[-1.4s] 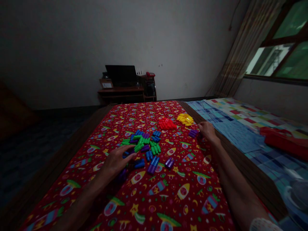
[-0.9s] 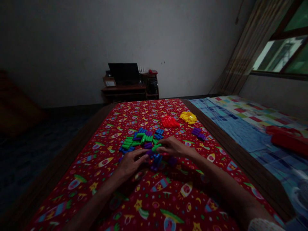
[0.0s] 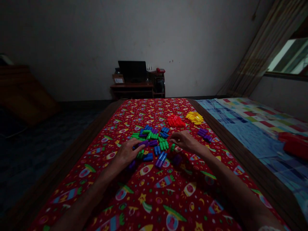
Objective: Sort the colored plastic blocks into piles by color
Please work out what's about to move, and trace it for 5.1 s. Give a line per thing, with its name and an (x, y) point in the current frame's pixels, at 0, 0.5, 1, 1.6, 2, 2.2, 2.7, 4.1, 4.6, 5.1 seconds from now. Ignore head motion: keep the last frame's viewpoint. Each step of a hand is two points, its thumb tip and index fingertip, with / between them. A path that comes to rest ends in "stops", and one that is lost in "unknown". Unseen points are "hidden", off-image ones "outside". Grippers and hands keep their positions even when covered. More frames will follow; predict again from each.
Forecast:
purple block: (143, 144) (172, 133) hidden hidden hidden hidden hidden hidden hidden hidden
purple block: (159, 164) (159, 162) (165, 148) (170, 133) (207, 132) hidden hidden hidden hidden hidden
purple block: (132, 165) (132, 165) (132, 165) (131, 165) (131, 165) (136, 164) (156, 152) hidden hidden hidden
purple block: (154, 143) (154, 143) (154, 143) (154, 143) (154, 143) (154, 143) (154, 143) (168, 141) (204, 127) hidden
left hand: (145, 146)/(145, 146) (160, 163)/(161, 156) (154, 153)/(156, 151) (154, 149)/(152, 147) (130, 169)/(133, 160) (135, 169)/(139, 157) (156, 153)/(159, 152) (162, 145)/(162, 142) (152, 135)/(155, 134) (154, 134)/(157, 130)
right hand: (169, 142)/(169, 143) (175, 132)/(173, 136) (206, 127)/(207, 131) (173, 134)/(170, 134) (209, 128)/(210, 130) (206, 125)/(208, 127) (159, 151)/(155, 147) (170, 140)/(169, 142) (205, 127)/(204, 126) (195, 123)/(194, 126)

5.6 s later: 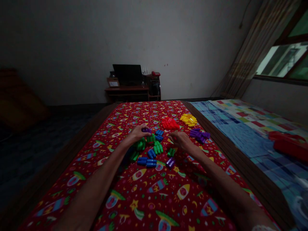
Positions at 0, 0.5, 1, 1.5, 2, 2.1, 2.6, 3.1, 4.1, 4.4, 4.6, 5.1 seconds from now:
purple block: (146, 130) (147, 130) (185, 125) (197, 129) hidden hidden hidden hidden hidden hidden hidden hidden
purple block: (136, 140) (136, 140) (136, 140) (136, 140) (156, 142) (159, 143) (198, 132) hidden hidden hidden hidden hidden
purple block: (122, 161) (122, 161) (122, 161) (122, 161) (122, 161) (123, 161) (123, 161) (147, 145) (206, 132) hidden hidden hidden
purple block: (170, 163) (170, 163) (170, 163) (170, 163) (170, 163) (170, 163) (170, 163) (170, 163) (170, 163) (170, 163) (170, 163) (169, 151)
left hand: (153, 135)/(150, 134) (154, 131)/(151, 129) (142, 131)/(143, 126) (135, 144)/(135, 140) (153, 144)/(152, 145) (155, 144)/(155, 145) (125, 163)/(126, 154) (149, 145)/(149, 138) (133, 148)/(134, 145) (162, 170)/(164, 165) (165, 168)/(167, 165) (166, 148)/(166, 145)
right hand: (170, 138)/(169, 140) (159, 148)/(160, 149) (186, 125)/(185, 128) (197, 124)/(197, 127) (161, 145)/(158, 141) (163, 143)/(161, 144) (200, 130)/(200, 132) (162, 145)/(157, 137) (208, 132)/(206, 131) (207, 131)/(205, 132) (208, 128)/(205, 130) (182, 132)/(178, 132)

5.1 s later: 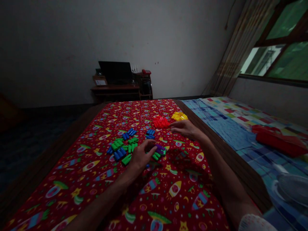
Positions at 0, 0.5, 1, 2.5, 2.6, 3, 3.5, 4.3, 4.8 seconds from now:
purple block: (160, 150) (186, 127) hidden hidden hidden hidden hidden hidden hidden
blue block: (120, 153) (120, 153) (120, 153) (120, 153) (120, 153) (120, 154) (120, 155) (101, 175) (101, 175)
green block: (163, 151) (163, 151) (163, 151) (163, 151) (163, 151) (163, 151) (162, 152) (155, 164) (155, 164)
green block: (156, 155) (156, 155) (156, 155) (156, 155) (156, 155) (156, 155) (155, 155) (147, 174) (147, 174)
green block: (149, 149) (149, 149) (149, 149) (149, 149) (149, 149) (149, 149) (150, 150) (144, 162) (144, 162)
left hand: (157, 148)/(157, 145) (144, 146)/(147, 144) (140, 147)/(145, 147) (141, 150)/(147, 149) (141, 150)/(147, 149) (133, 142)/(139, 142) (123, 134)/(125, 131) (114, 150)/(117, 150) (99, 144)/(102, 145)
right hand: (172, 131)/(168, 131) (186, 126)/(184, 126) (185, 123)/(184, 124) (194, 120)/(189, 126) unknown

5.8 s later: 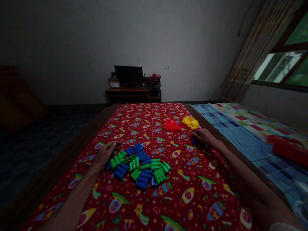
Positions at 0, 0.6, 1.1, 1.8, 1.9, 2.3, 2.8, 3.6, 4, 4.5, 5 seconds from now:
blue block: (138, 148) (138, 148) (138, 148) (174, 138) (173, 138) (175, 139) (175, 139) (175, 139) (175, 139) (175, 139) hidden
blue block: (142, 155) (142, 155) (142, 155) (142, 155) (142, 155) (142, 156) (148, 148) (178, 142) (178, 142) (178, 142) hidden
blue block: (130, 151) (130, 151) (130, 151) (130, 151) (130, 151) (130, 151) (130, 151) (133, 146) (166, 141) stops
blue block: (146, 160) (146, 160) (146, 160) (146, 160) (146, 160) (146, 160) (146, 160) (146, 160) (146, 160) (146, 156) (161, 147)
left hand: (118, 144)/(120, 144) (119, 144)/(120, 144) (119, 144)/(120, 144) (119, 143)/(120, 144) (119, 144)/(120, 144) (119, 144)/(121, 144) (119, 144)/(121, 145) (137, 148)/(135, 144) (143, 155)/(145, 152) (145, 156)/(147, 145) (133, 154)/(134, 147)
right hand: (192, 133)/(191, 135) (192, 138)/(191, 138) (150, 148)/(144, 144) (175, 138)/(174, 134) (171, 139)/(168, 135) (145, 161)/(139, 157) (149, 150)/(146, 142) (154, 148)/(151, 142) (166, 142)/(165, 142) (151, 152)/(150, 156) (166, 145)/(165, 146)

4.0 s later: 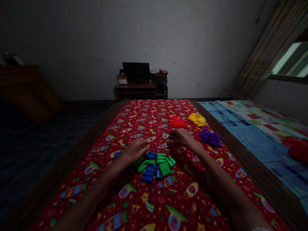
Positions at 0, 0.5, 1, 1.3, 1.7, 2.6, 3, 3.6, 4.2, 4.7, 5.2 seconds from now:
blue block: (151, 155) (153, 150) (167, 142) (181, 137) hidden hidden hidden hidden hidden hidden hidden
blue block: (117, 155) (117, 155) (119, 156) (120, 156) (131, 152) (138, 149) (149, 147) hidden hidden hidden hidden
blue block: (127, 164) (127, 164) (127, 164) (127, 164) (127, 164) (127, 164) (127, 164) (128, 168) (167, 135) (175, 137) hidden
blue block: (151, 169) (151, 169) (151, 169) (151, 169) (151, 169) (151, 169) (151, 169) (151, 169) (151, 169) (152, 158) (168, 158)
blue block: (147, 177) (147, 177) (147, 177) (147, 177) (146, 181) (146, 184) stops
left hand: (150, 148)/(151, 146) (151, 150)/(153, 140) (140, 147)/(141, 141) (126, 154)/(127, 149) (134, 150)/(136, 145) (136, 150)/(135, 150) (145, 149)/(147, 146) (128, 166)/(130, 162) (152, 149)/(152, 148) (152, 162)/(155, 155) (159, 166)/(157, 164)
right hand: (172, 137)/(171, 137) (157, 146)/(156, 149) (172, 140)/(171, 142) (181, 129)/(180, 131) (145, 177)/(145, 170) (164, 150)/(155, 146) (153, 148)/(151, 147) unknown

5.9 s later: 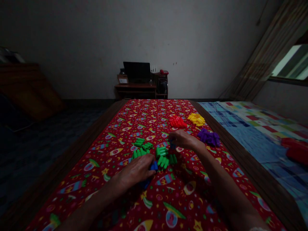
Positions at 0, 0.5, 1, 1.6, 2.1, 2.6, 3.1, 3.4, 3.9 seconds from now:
blue block: (154, 167) (151, 154) (173, 138) hidden hidden hidden hidden hidden hidden
blue block: (145, 183) (145, 183) (145, 183) (154, 149) (175, 131) hidden hidden hidden hidden
green block: (139, 166) (139, 166) (139, 166) (139, 166) (139, 166) (139, 166) (137, 169) (136, 173) (138, 175)
green block: (141, 155) (141, 155) (141, 155) (141, 155) (141, 155) (141, 155) (146, 159) stops
green block: (147, 146) (147, 146) (147, 146) (147, 146) (147, 146) (147, 146) (150, 153) stops
left hand: (153, 171)/(154, 165) (151, 157)/(149, 155) (145, 179)/(149, 171) (156, 153)/(154, 147) (141, 139)/(143, 137) (139, 139)/(142, 136) (148, 148)/(154, 148) (149, 149)/(154, 149) (147, 147)/(153, 146)
right hand: (175, 142)/(169, 142) (170, 135)/(166, 135) (175, 142)/(178, 143) (161, 148)/(158, 148) (175, 130)/(176, 129) (174, 130)/(176, 132) (156, 158)/(153, 153) (177, 152)/(174, 145) (214, 156)/(212, 149)

